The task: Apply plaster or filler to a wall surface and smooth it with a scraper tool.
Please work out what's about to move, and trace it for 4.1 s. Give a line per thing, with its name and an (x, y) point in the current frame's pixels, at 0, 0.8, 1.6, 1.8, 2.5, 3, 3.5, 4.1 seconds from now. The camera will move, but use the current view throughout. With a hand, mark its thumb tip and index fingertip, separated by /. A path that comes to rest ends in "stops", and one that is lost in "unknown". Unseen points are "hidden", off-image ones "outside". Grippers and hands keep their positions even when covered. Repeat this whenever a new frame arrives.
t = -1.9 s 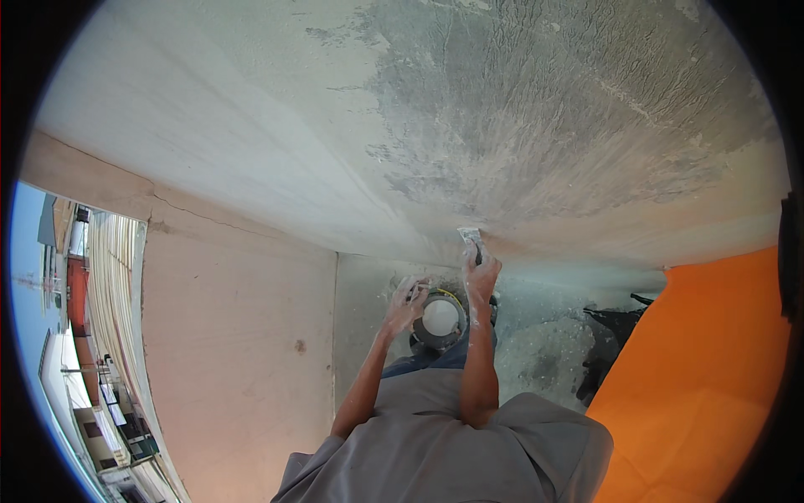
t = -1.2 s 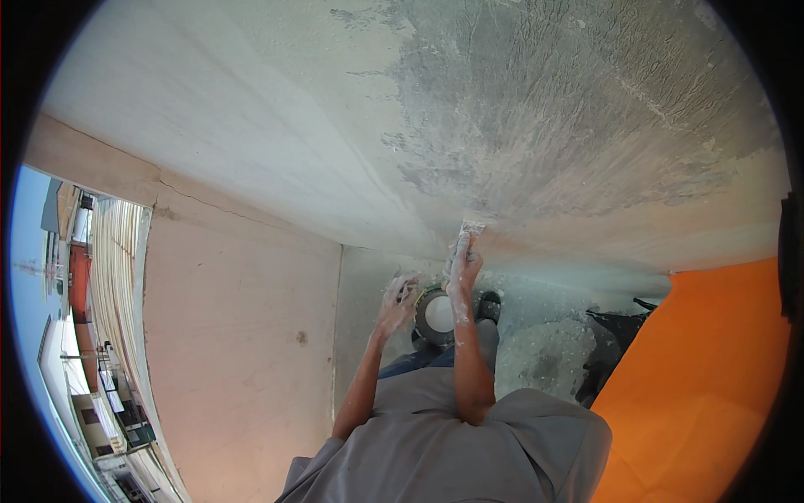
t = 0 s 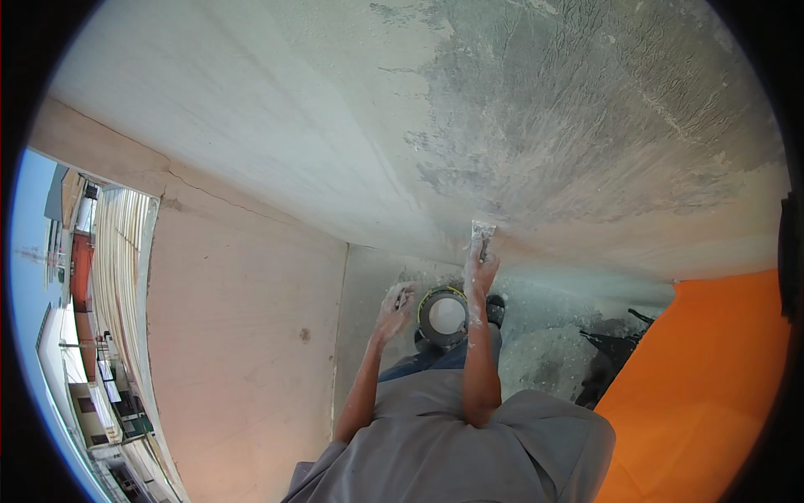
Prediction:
tan sandpaper sheet: (401, 301) (401, 302) (389, 309) (391, 309) (395, 307) (384, 312) (391, 310) (376, 315)
left hand: (413, 298)/(415, 285) (413, 296)/(415, 285) (393, 294)/(393, 281) (396, 293)/(396, 279) (400, 290)/(401, 278) (388, 296)/(390, 283) (395, 293)/(397, 281) (380, 299)/(381, 287)
right hand: (478, 238)/(469, 248) (481, 237)/(476, 246) (476, 232)/(467, 244) (479, 237)/(480, 240) (477, 235)/(469, 246) (472, 233)/(457, 249) (484, 236)/(486, 236) (470, 232)/(455, 251)

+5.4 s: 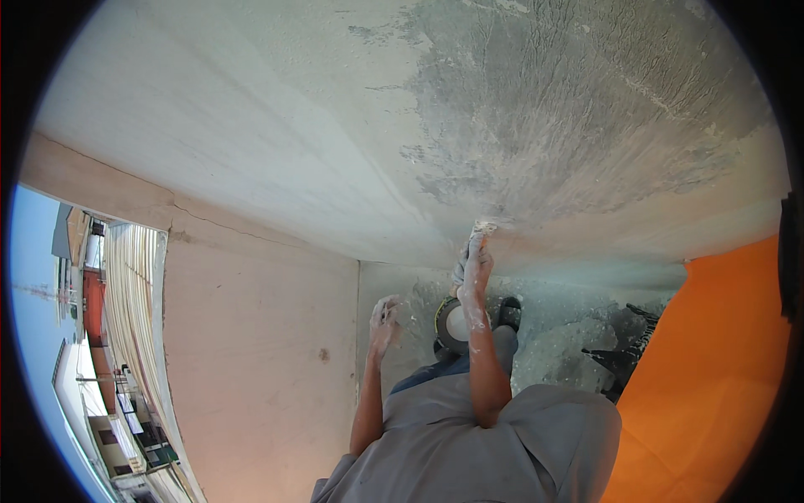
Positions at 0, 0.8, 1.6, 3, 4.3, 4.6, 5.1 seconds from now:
metal putty knife with wooden handle: (477, 240) (493, 241) (496, 239) (474, 239) (496, 236) (487, 234) (497, 242)
tan sandpaper sheet: (393, 326) (395, 322) (382, 330) (389, 330) (389, 334) (395, 326) (407, 306)
left hand: (395, 311)/(395, 297) (398, 305)/(400, 292) (384, 312)/(385, 300) (390, 312)/(392, 302) (391, 316)/(390, 305) (398, 308)/(398, 296) (395, 283)/(396, 268)
right hand: (479, 236)/(465, 255) (488, 236)/(486, 243) (489, 236)/(495, 246) (478, 230)/(463, 252) (494, 227)/(489, 242) (482, 225)/(475, 244) (503, 233)/(490, 261)

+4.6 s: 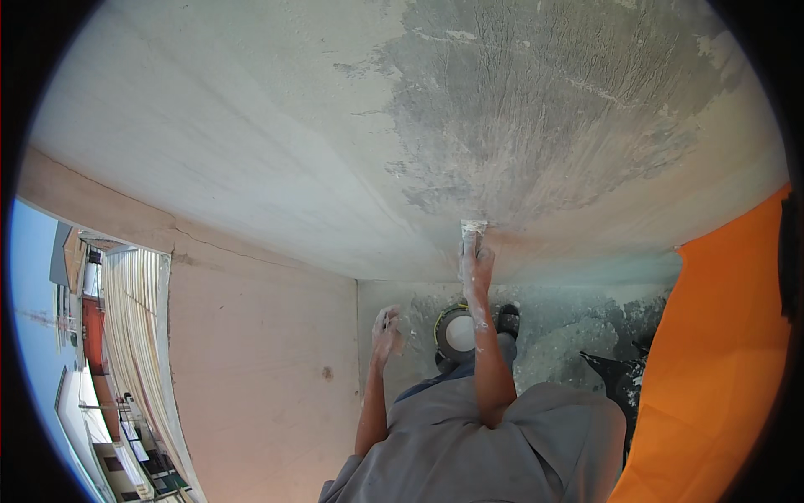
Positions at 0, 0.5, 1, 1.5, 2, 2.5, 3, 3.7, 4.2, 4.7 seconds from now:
metal putty knife with wooden handle: (475, 240) (483, 246) (546, 311) (522, 320) (538, 322) (556, 317) (544, 307) (507, 344) (491, 335) (531, 314)
tan sandpaper sheet: (394, 337) (404, 316) (448, 311) (478, 300) (461, 312) (492, 323) (505, 361) (468, 383) (466, 377) (469, 331)
left hand: (396, 319)/(396, 308) (391, 294)/(391, 280) (422, 299)/(420, 260) (461, 307)/(463, 274) (472, 293)/(448, 262) (519, 325)/(514, 293) (535, 356)/(533, 330) (495, 381)/(495, 363) (492, 366)/(484, 356) (444, 317)/(464, 285)
right hand: (469, 232)/(464, 251) (487, 236)/(478, 265) (533, 322)/(534, 298) (515, 337)/(524, 312) (532, 330)/(524, 317) (554, 328)/(554, 314) (547, 318)/(547, 299) (536, 337)/(535, 308) (530, 326)/(540, 301) (530, 335)/(525, 332)

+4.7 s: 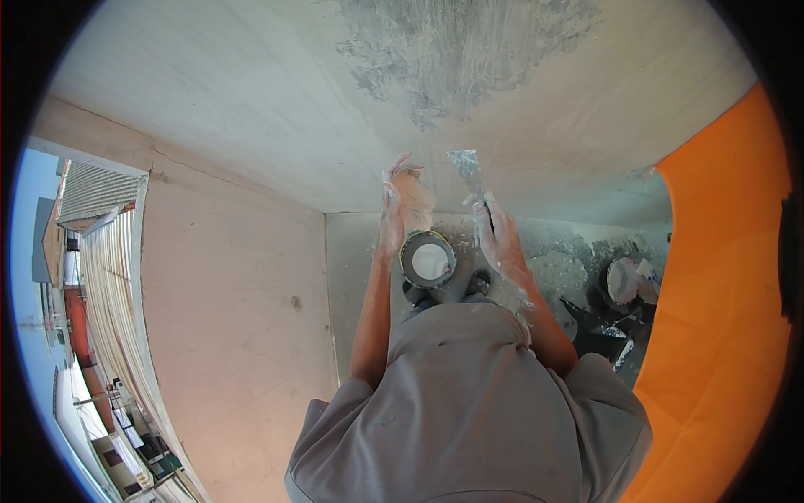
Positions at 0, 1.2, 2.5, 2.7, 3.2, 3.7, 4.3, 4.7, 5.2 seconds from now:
metal putty knife with wooden handle: (476, 190) (493, 188) (526, 149) (507, 160) (505, 104) (496, 106) (519, 39) (517, 108) (518, 89)
tan sandpaper sheet: (413, 199) (362, 192) (426, 138) (442, 149) (438, 142) (432, 136) (408, 150) (400, 167) (398, 167)
left hand: (387, 180)/(408, 158) (369, 176)/(370, 167) (454, 126)/(465, 121) (461, 149)/(469, 147) (458, 137)/(463, 129) (452, 136)/(458, 122) (427, 144)/(433, 136) (418, 156)/(424, 150) (416, 158)/(422, 151)
right hand: (476, 208)/(473, 210) (489, 188)/(488, 193) (525, 143)/(516, 160) (509, 158)/(494, 176) (499, 96)/(498, 107) (489, 99)/(487, 112) (510, 31)/(499, 55) (512, 101)/(508, 125) (512, 77)/(507, 99)

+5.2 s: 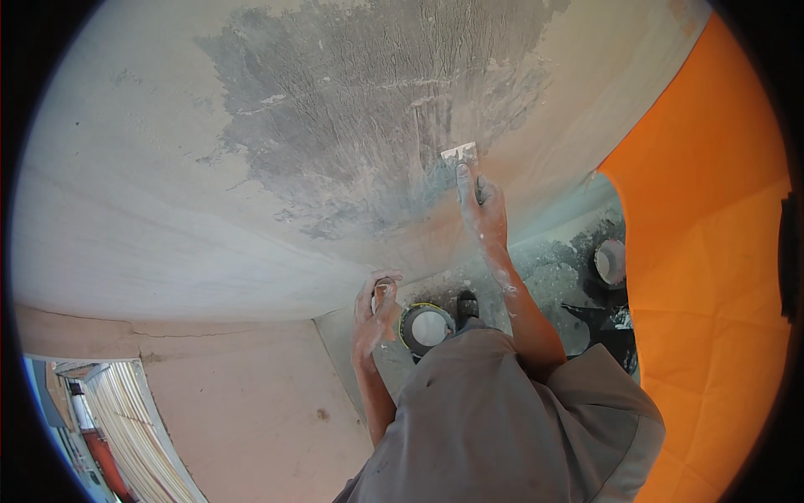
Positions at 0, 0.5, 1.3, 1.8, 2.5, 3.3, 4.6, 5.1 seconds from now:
metal putty knife with wooden handle: (469, 175) (475, 122) (479, 160) (442, 50) (407, 46) (435, 255) (409, 3) outside
tan sandpaper sheet: (382, 302) (384, 313) (380, 335) (385, 333) (391, 288) (340, 325) (365, 333) (367, 345)
left hand: (396, 287)/(398, 276) (391, 293)/(392, 283) (387, 315)/(388, 308) (392, 314)/(393, 305) (410, 285)/(413, 269) (323, 300)/(327, 283) (351, 307)/(350, 300) (350, 319)/(348, 312)
right hand: (460, 168)/(460, 187) (467, 106)/(472, 147) (469, 143)/(474, 173) (426, 36)/(435, 82) (385, 27)/(406, 69) (438, 237)/(424, 259) (457, 48)/outside outside

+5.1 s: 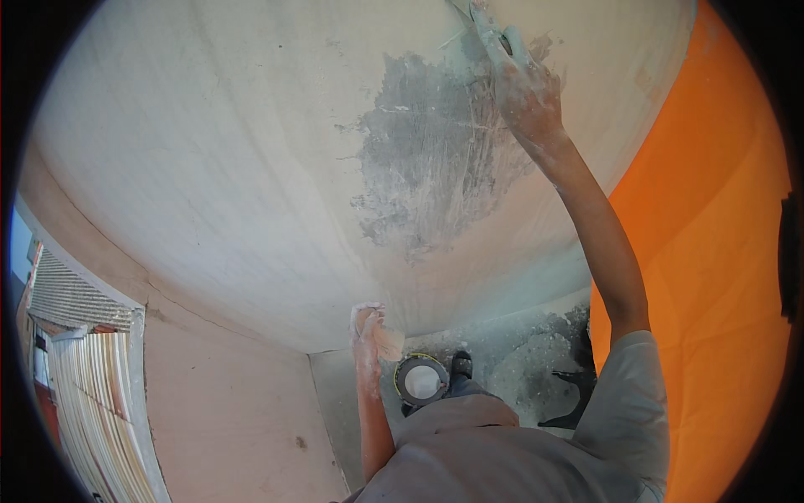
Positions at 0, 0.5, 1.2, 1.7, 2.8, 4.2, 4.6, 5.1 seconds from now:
metal putty knife with wooden handle: (489, 30) (513, 46) (517, 71) (488, 142) (465, 117) (444, 111) stops
tan sandpaper sheet: (387, 340) (382, 341) (382, 347) (391, 353) (416, 256) (424, 136) (425, 141) (426, 150)
left hand: (377, 313)/(376, 307) (370, 314)/(369, 309) (371, 320)/(369, 315) (380, 326)/(379, 321) (432, 234)/(432, 221) (426, 110)/(444, 92) (436, 104)/(444, 84) (439, 115)/(440, 91)
right hand: (503, 61)/(486, 16) (511, 81)/(497, 28) (524, 111)/(514, 59) (495, 171)/(488, 129) (460, 107)/(453, 136) (443, 93)/(433, 122) (443, 85)/(429, 113) (437, 98)/(427, 117)

